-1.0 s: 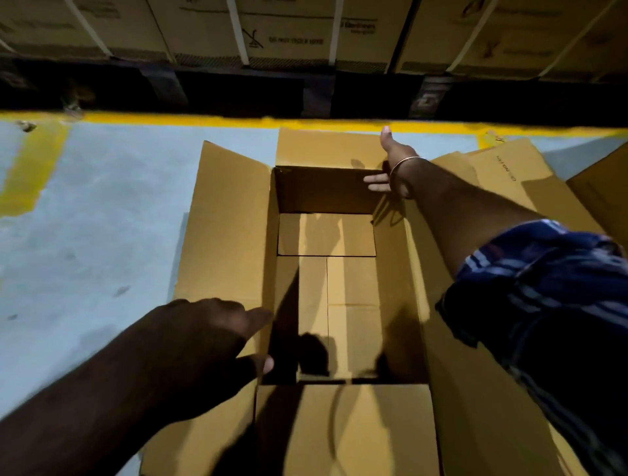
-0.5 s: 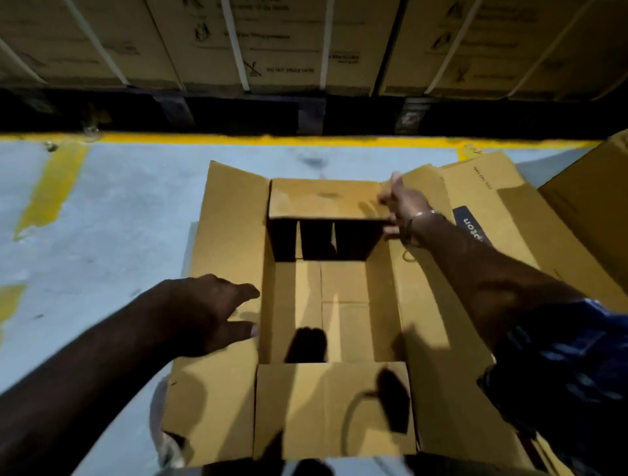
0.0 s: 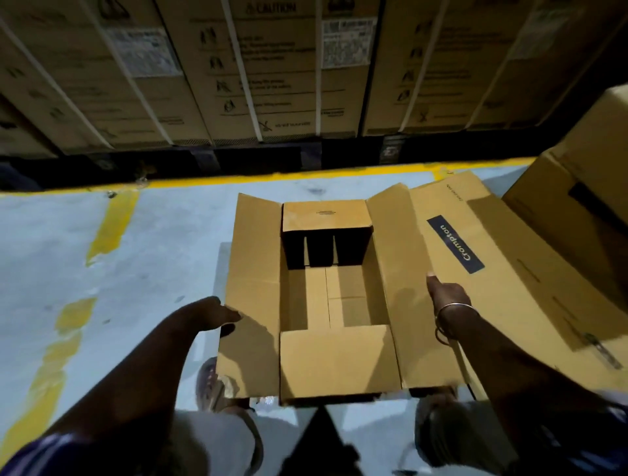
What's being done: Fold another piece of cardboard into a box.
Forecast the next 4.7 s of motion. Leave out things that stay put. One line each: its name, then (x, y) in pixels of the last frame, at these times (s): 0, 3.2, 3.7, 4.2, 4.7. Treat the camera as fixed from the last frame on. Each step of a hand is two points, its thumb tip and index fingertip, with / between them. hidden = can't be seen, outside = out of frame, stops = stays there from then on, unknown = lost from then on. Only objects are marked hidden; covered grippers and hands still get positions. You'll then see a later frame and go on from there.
worn cardboard box: (329, 294) (121, 264) stops
new Crompton cardboard box: (510, 285) (510, 285) (510, 285) (517, 253) (491, 186)
left hand: (238, 315)/(221, 319) (398, 316)/(391, 296) (398, 327)/(394, 309) (398, 317)/(399, 296) (354, 271)/(355, 260)
right hand: (430, 274)/(431, 295) (509, 363)/(517, 352) unknown

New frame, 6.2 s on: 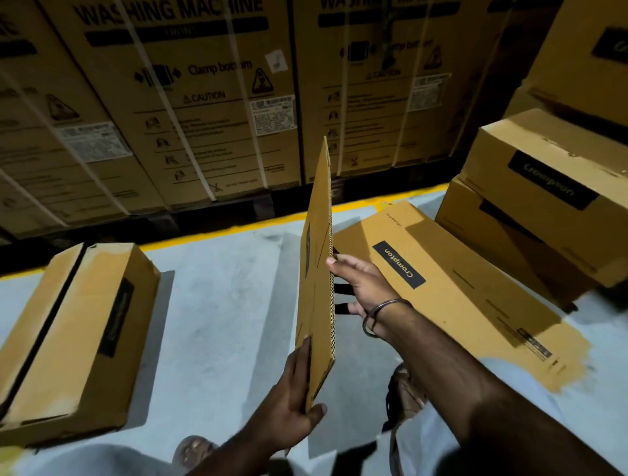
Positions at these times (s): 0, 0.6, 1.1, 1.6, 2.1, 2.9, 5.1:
new Crompton cardboard box: (318, 280) (310, 286) (287, 289) (294, 291) (300, 293) (285, 294) (288, 309)
left hand: (327, 404)/(309, 336) (328, 429)/(306, 344) (270, 295)/(275, 302) (290, 258)/(290, 272) (264, 270)/(262, 287) (216, 377)/(209, 384) (251, 305)/(260, 312)
right hand: (329, 262)/(325, 264) (318, 277)/(307, 266) (285, 319)/(284, 298) (298, 320)/(282, 298) (324, 302)/(330, 305) (359, 271)/(359, 281) (333, 316)/(331, 331)

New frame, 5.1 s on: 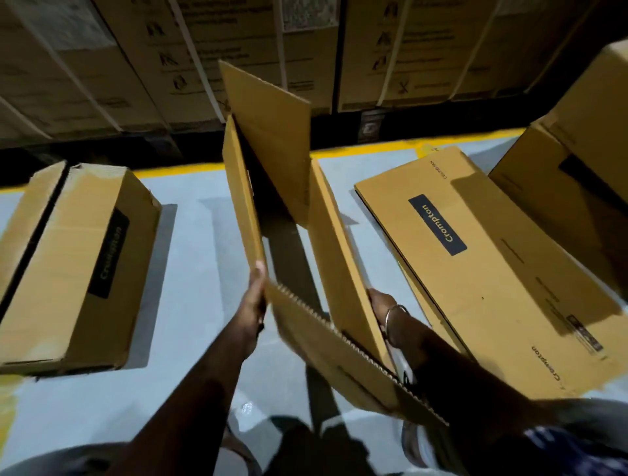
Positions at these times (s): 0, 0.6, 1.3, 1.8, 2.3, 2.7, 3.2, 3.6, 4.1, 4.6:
new Crompton cardboard box: (309, 270) (319, 253) (321, 264) (323, 272) (315, 271) (317, 259) (317, 255) (313, 253) (305, 252) (312, 258)
left hand: (266, 266)/(275, 273) (244, 249)/(240, 259) unknown
right hand: (363, 286)/(357, 301) (402, 256)/(404, 267) unknown

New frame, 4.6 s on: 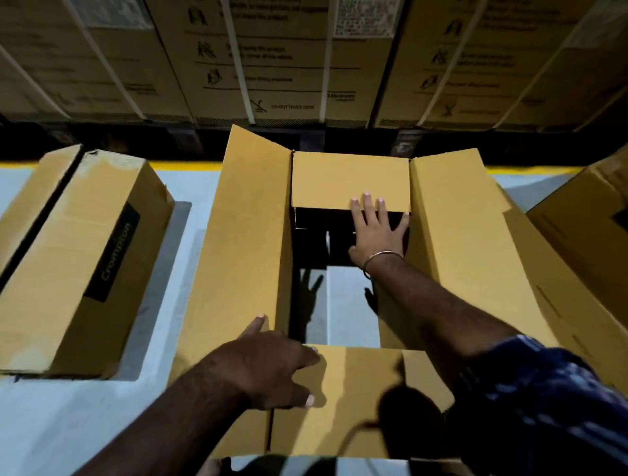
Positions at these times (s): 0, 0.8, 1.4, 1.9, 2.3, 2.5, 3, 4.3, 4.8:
new Crompton cardboard box: (343, 294) (358, 306) (373, 307) (367, 302) (357, 302) (357, 300) (349, 299) (352, 290) (347, 289)
left hand: (312, 393)/(315, 357) (314, 398)/(321, 357) (368, 214)/(357, 157) (380, 266)/(370, 194) (376, 266)/(369, 194) (376, 266)/(371, 192) (367, 256)/(366, 186) (419, 381)/(420, 280) (407, 375)/(371, 283)
right hand: (354, 242)/(358, 200) (451, 234)/(464, 197) (509, 320)/(543, 326) (451, 387)/(500, 261) (487, 349)/(452, 260) (493, 344)/(459, 255) (425, 340)/(437, 249) (451, 296)/(468, 233) (431, 293)/(462, 233)

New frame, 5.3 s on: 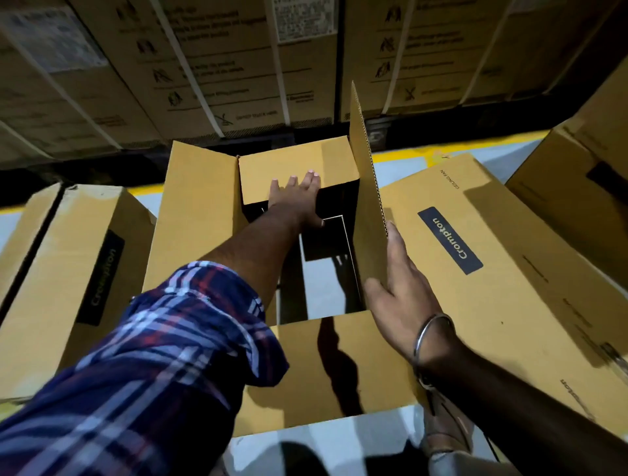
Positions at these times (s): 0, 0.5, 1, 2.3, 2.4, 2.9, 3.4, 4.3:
new Crompton cardboard box: (309, 280) (305, 278) (285, 279) (316, 273) (315, 274) (315, 274) (317, 273) (280, 279)
left hand: (323, 223)/(316, 171) (308, 223)/(311, 178) (239, 206)/(245, 189) (312, 308)/(308, 274) (299, 311)/(299, 275) (306, 308)/(269, 257) (302, 303)/(262, 255) (256, 318)/(201, 319)
right hand: (374, 277)/(391, 215) (352, 285)/(372, 214) (303, 312)/(318, 268) (337, 302)/(355, 250) (339, 301)/(355, 251) (324, 296)/(334, 252) (322, 301)/(336, 252) (282, 314)/(344, 278)

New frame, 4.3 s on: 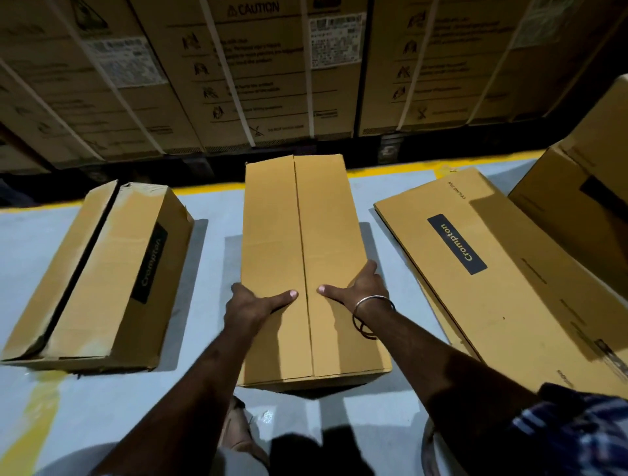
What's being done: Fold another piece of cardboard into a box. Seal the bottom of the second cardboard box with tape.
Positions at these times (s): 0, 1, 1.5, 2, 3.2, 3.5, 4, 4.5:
brown tape roll: hidden hidden hidden hidden outside outside outside (33, 418)
tape-wrapped cutter blade: hidden hidden hidden outside outside outside outside (77, 160)
left hand: (296, 290)/(246, 293) (285, 298)/(269, 273) (4, 346)/(29, 310) outside outside outside unknown
right hand: (318, 288)/(367, 264) (323, 297)/(332, 268) (231, 303)/(225, 292) outside outside outside outside (213, 181)/(214, 207)

